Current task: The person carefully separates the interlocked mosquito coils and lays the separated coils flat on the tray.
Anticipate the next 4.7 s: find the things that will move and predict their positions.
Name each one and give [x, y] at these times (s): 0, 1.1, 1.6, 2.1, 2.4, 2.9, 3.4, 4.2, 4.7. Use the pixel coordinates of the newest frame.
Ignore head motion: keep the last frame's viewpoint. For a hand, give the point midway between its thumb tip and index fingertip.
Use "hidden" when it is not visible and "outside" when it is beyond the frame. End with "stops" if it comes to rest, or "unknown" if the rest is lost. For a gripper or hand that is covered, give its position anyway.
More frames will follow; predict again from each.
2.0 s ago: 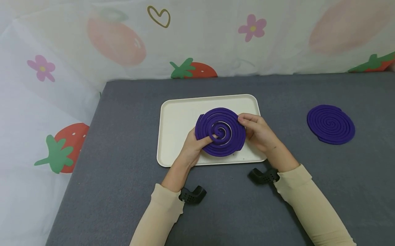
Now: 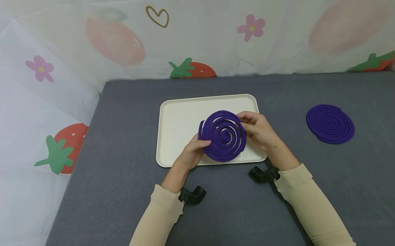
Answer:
purple spiral mosquito coil: [220, 136] [225, 133] [226, 133] [224, 133] [220, 130] [216, 128] [213, 125] [207, 119] [203, 117]
purple spiral mosquito coil: [224, 136] [230, 131] [230, 131] [229, 134] [229, 130] [226, 127] [227, 124] [226, 119] [230, 113]
left hand: [211, 134] [211, 128] [209, 128] [207, 126] [208, 126] [206, 124] [203, 122] [200, 121] [197, 120]
right hand: [230, 121] [231, 118] [232, 118] [229, 119] [232, 115] [235, 114] [234, 115] [228, 121] [233, 118]

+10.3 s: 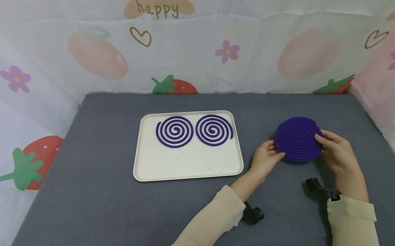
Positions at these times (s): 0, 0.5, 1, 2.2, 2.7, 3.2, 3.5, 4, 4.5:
purple spiral mosquito coil: [298, 139] [274, 138] [238, 150] [192, 149] [195, 152] stops
purple spiral mosquito coil: [299, 139] [276, 138] [239, 150] [194, 149] [196, 152] stops
left hand: [273, 145] [258, 144] [225, 154] [192, 151] [194, 154] [194, 155] [193, 153] stops
right hand: [304, 133] [283, 134] [248, 147] [202, 147] [201, 149] [201, 150] [200, 149] [199, 150] [199, 152]

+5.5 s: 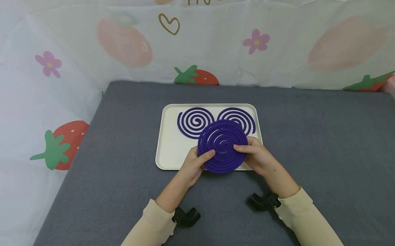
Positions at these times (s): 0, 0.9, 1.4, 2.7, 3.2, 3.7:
purple spiral mosquito coil: [222, 146] [226, 145] [221, 140] [220, 138] stops
purple spiral mosquito coil: [224, 146] [229, 145] [224, 140] stops
right hand: [226, 144] [230, 140] [232, 137] [237, 131] stops

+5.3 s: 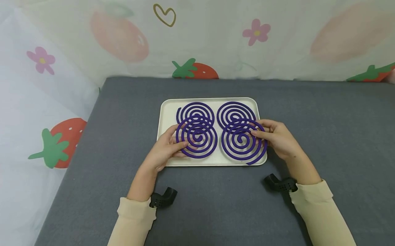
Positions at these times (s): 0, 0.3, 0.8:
purple spiral mosquito coil: [197, 138] [191, 147] [190, 145]
left hand: [185, 133] [180, 140] [177, 139]

